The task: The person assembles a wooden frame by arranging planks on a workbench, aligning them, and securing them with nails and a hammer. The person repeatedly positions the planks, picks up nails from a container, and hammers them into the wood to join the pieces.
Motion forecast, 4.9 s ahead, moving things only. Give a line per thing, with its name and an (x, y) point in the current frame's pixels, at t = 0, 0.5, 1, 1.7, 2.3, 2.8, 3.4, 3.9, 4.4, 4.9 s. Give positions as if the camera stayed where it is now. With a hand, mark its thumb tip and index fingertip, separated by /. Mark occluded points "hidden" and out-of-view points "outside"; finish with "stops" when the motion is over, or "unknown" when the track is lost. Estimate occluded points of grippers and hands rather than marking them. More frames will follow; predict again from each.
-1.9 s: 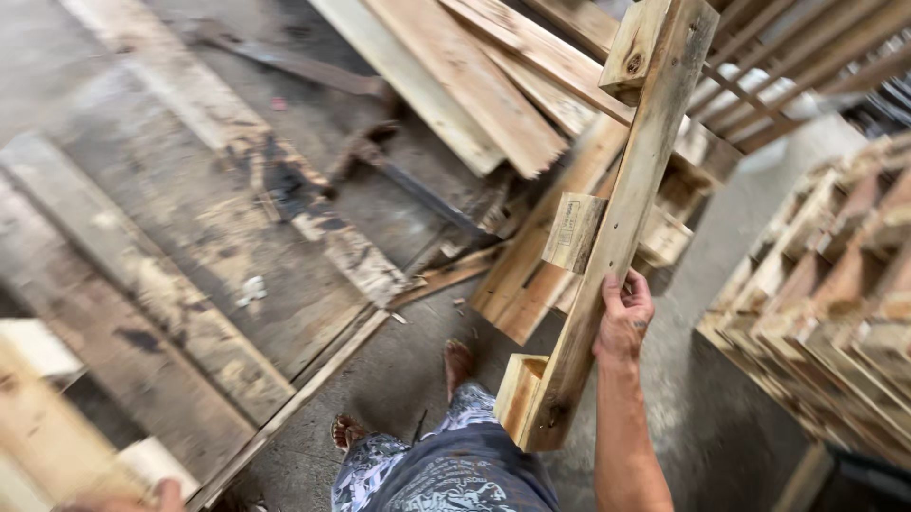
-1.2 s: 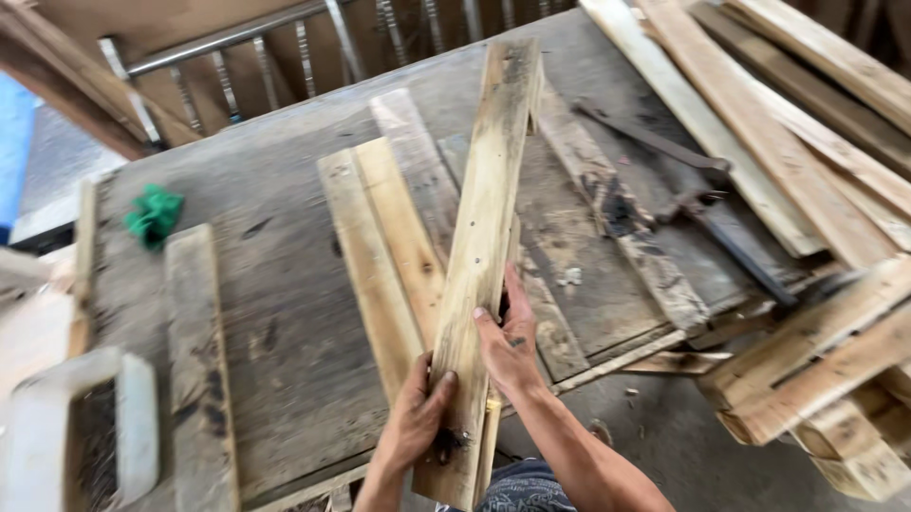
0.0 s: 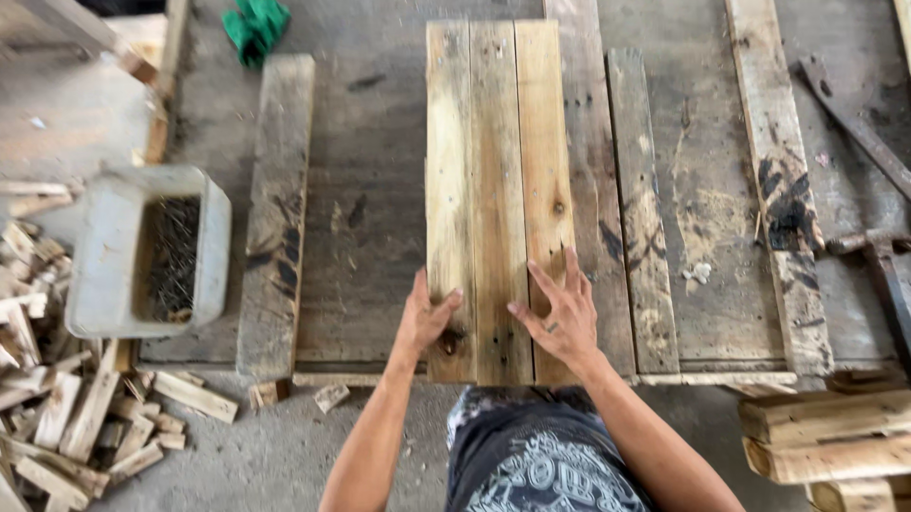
pale pallet runner with blocks and a dark end knot: (450, 196) (454, 189) (472, 171) (478, 166) (407, 183) (406, 179) (463, 183) (462, 183) (465, 175) (466, 168)
golden pallet runner with blocks and a center knot: (545, 196) (542, 195) (543, 181) (558, 181) stops
left hand: (462, 290)/(437, 266) (486, 292)/(445, 257) (495, 268)/(466, 251) (483, 259)/(463, 239) (390, 264)/(411, 256) (395, 269)/(397, 252) (474, 271)/(460, 248) (488, 283)/(456, 250) (499, 286)/(461, 256) (500, 281)/(462, 254)
right hand: (513, 306)/(533, 263) (522, 299)/(545, 254) (546, 283)/(566, 241) (565, 278)/(587, 234) (538, 294)/(559, 251) (524, 295)/(549, 251) (528, 288)/(550, 247) (523, 298)/(553, 245) (528, 294)/(554, 242) (528, 292)/(555, 241)

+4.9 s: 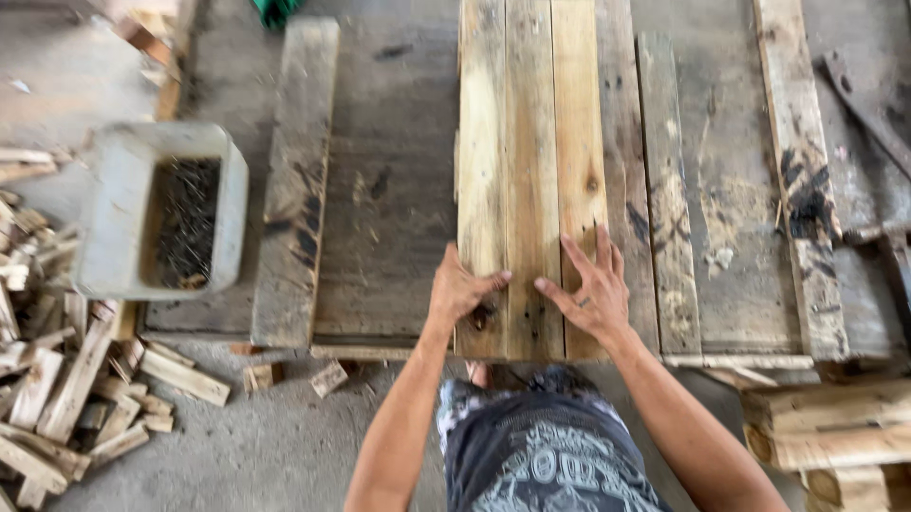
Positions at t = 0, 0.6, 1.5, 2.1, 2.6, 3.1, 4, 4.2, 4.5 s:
pale pallet runner with blocks and a dark end knot: (483, 159) (483, 173) (485, 172) (488, 153) (484, 166) (461, 166) (391, 152) (389, 153) (383, 155)
greyish pallet runner with blocks and nail holes: (531, 164) (531, 164) (531, 164) (529, 158) (520, 169) (500, 170) (432, 154) stops
golden pallet runner with blocks and a center knot: (579, 168) (579, 168) (582, 173) (577, 168) (565, 175) (549, 174) (480, 142) (492, 156) (499, 163)
left hand: (512, 275)/(472, 246) (511, 277)/(474, 248) (496, 263)/(465, 241) (516, 278)/(485, 249) (541, 300)/(494, 253) (457, 278)/(414, 272) (437, 276)/(383, 246) (451, 279)/(391, 245) (446, 276)/(390, 232)
right hand: (538, 287)/(566, 238) (571, 281)/(586, 241) (598, 265)/(612, 233) (581, 289)/(599, 259) (566, 293)/(582, 263) (519, 284)/(564, 239) (457, 245)/(498, 202) (477, 261)/(513, 220) (484, 264)/(518, 223)

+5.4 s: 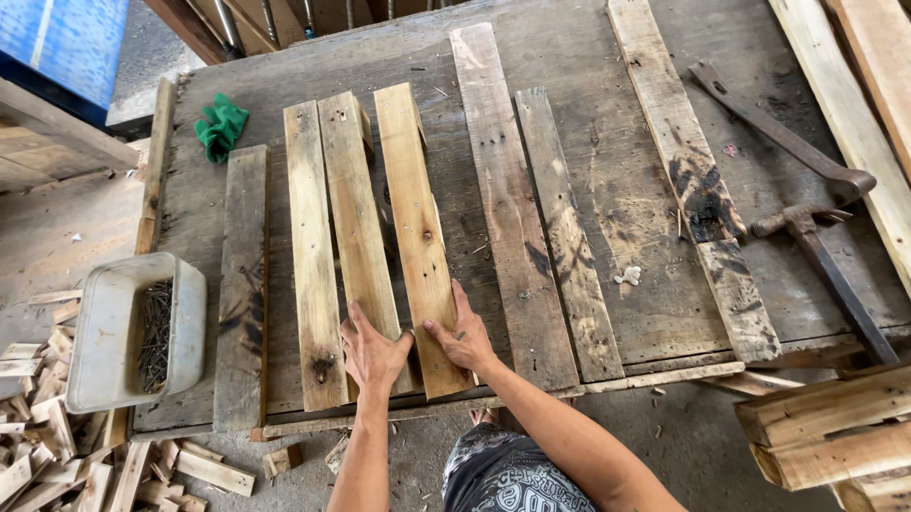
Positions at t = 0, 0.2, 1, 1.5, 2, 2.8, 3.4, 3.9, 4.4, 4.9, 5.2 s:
pale pallet runner with blocks and a dark end knot: (312, 249) (312, 249) (312, 249) (312, 249) (312, 249) (312, 249) (344, 243) (357, 241) (361, 258) stops
greyish pallet runner with blocks and nail holes: (359, 235) (351, 235) (346, 206) (529, 212) (544, 233) (450, 223) (458, 218) (462, 214) (463, 227) stops
golden pallet runner with blocks and a center knot: (417, 230) (416, 230) (412, 233) (412, 233) (416, 230) (393, 238) (386, 244) stops
left hand: (407, 338)/(345, 302) (399, 329)/(343, 294) (414, 366)/(340, 328) (560, 368)/(512, 304) (445, 327)/(423, 312) (433, 334)/(410, 313) (365, 300)/(339, 290) (405, 296)/(354, 284) (413, 300)/(351, 282) (415, 302)/(351, 285) (428, 315)/(351, 283)
right hand: (423, 323)/(456, 277) (422, 318)/(455, 274) (452, 293)/(462, 265) (538, 281)/(536, 263) (564, 291)/(574, 259) (455, 267)/(476, 234) (466, 267)/(480, 239) (466, 268)/(489, 237) (468, 269)/(483, 240) (466, 268)/(497, 238) (467, 268)/(496, 239)

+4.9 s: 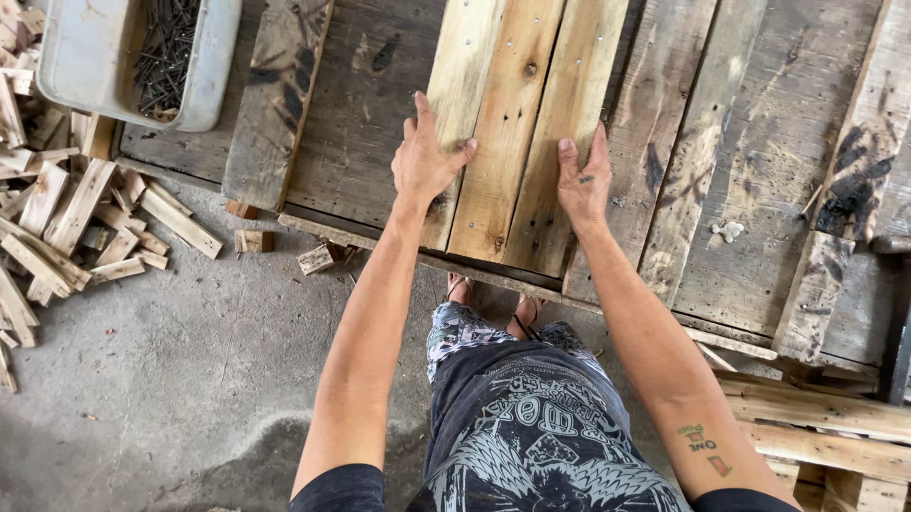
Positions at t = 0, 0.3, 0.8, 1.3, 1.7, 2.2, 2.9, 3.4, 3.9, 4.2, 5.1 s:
pale pallet runner with blocks and a dark end knot: (461, 64) (461, 63) (468, 57) (475, 32) (478, 38) (478, 35) (504, 43) (517, 38) (510, 40) (491, 44) (465, 24)
greyish pallet runner with blocks and nail holes: (576, 85) (576, 83) (580, 82) (585, 63) (584, 65) (606, 72) (666, 70) (685, 69) (659, 76) (623, 85) (847, 167)
left hand: (479, 145)/(413, 89) (487, 167)/(415, 87) (483, 163)/(421, 89) (483, 163)/(421, 90) (488, 162)/(423, 89) (517, 171)/(443, 103) (567, 199)/(495, 132) (577, 195)/(509, 125) (570, 201)/(504, 133) (543, 184)/(472, 115) (434, 148)/(387, 108)
right hand: (559, 134)/(601, 114) (561, 134)/(601, 115) (566, 126)/(608, 108) (562, 125)/(609, 106) (564, 127)/(610, 108) (575, 77)/(626, 17) (609, 126)/(661, 64) (627, 134)/(684, 59) (607, 136)/(663, 56) (589, 129)/(665, 77) (788, 228)/(785, 223)

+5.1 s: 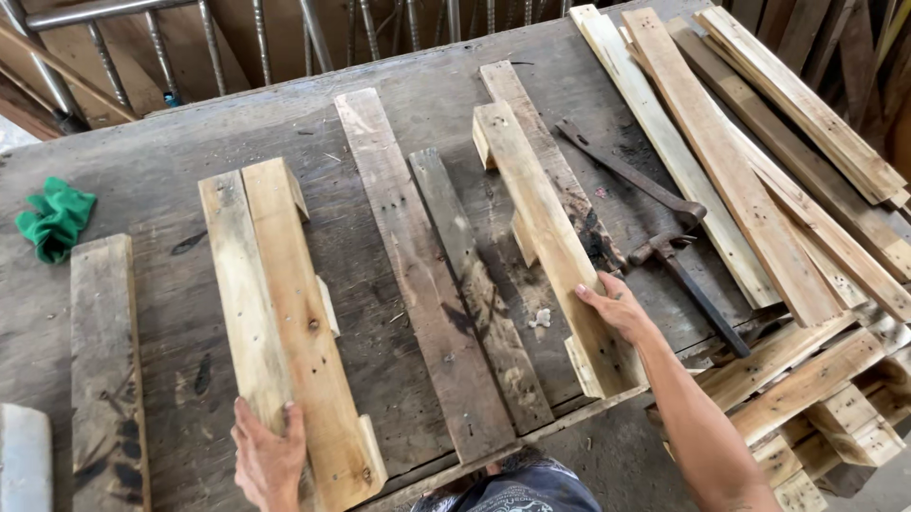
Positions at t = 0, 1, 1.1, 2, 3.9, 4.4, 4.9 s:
pale pallet runner with blocks and a dark end knot: (248, 324) (250, 336) (261, 330) (184, 351) (80, 370) stops
greyish pallet runner with blocks and nail holes: (555, 242) (538, 249) stops
golden pallet runner with blocks and a center knot: (303, 320) (303, 320) (303, 320) (404, 289) (313, 315) (340, 311) (340, 311)
long reddish-brown plank: (726, 164) hidden hidden hidden (693, 166) (521, 292) (375, 399)
left hand: (292, 406)/(235, 401) (289, 400)/(227, 405) (300, 395)/(241, 396) (218, 429)/(161, 432) (372, 433)/(328, 422) (388, 382)/(348, 380) (344, 455)/(292, 491)
right hand: (572, 285)/(573, 278) (539, 318)/(554, 292) (411, 373)/(424, 323) (455, 366)/(467, 318) (714, 299)/(760, 265) unknown

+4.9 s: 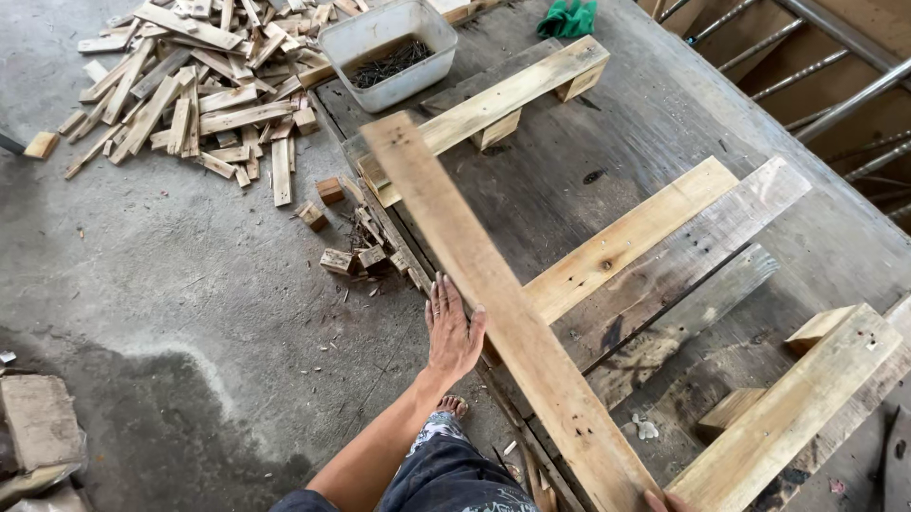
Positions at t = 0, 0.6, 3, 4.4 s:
long reddish-brown plank: (510, 324) (514, 358) (505, 338) (514, 333)
left hand: (482, 309)/(444, 277) (365, 153)/(349, 143) unknown
right hand: (669, 472)/(694, 480) outside outside (594, 442)/(604, 437)

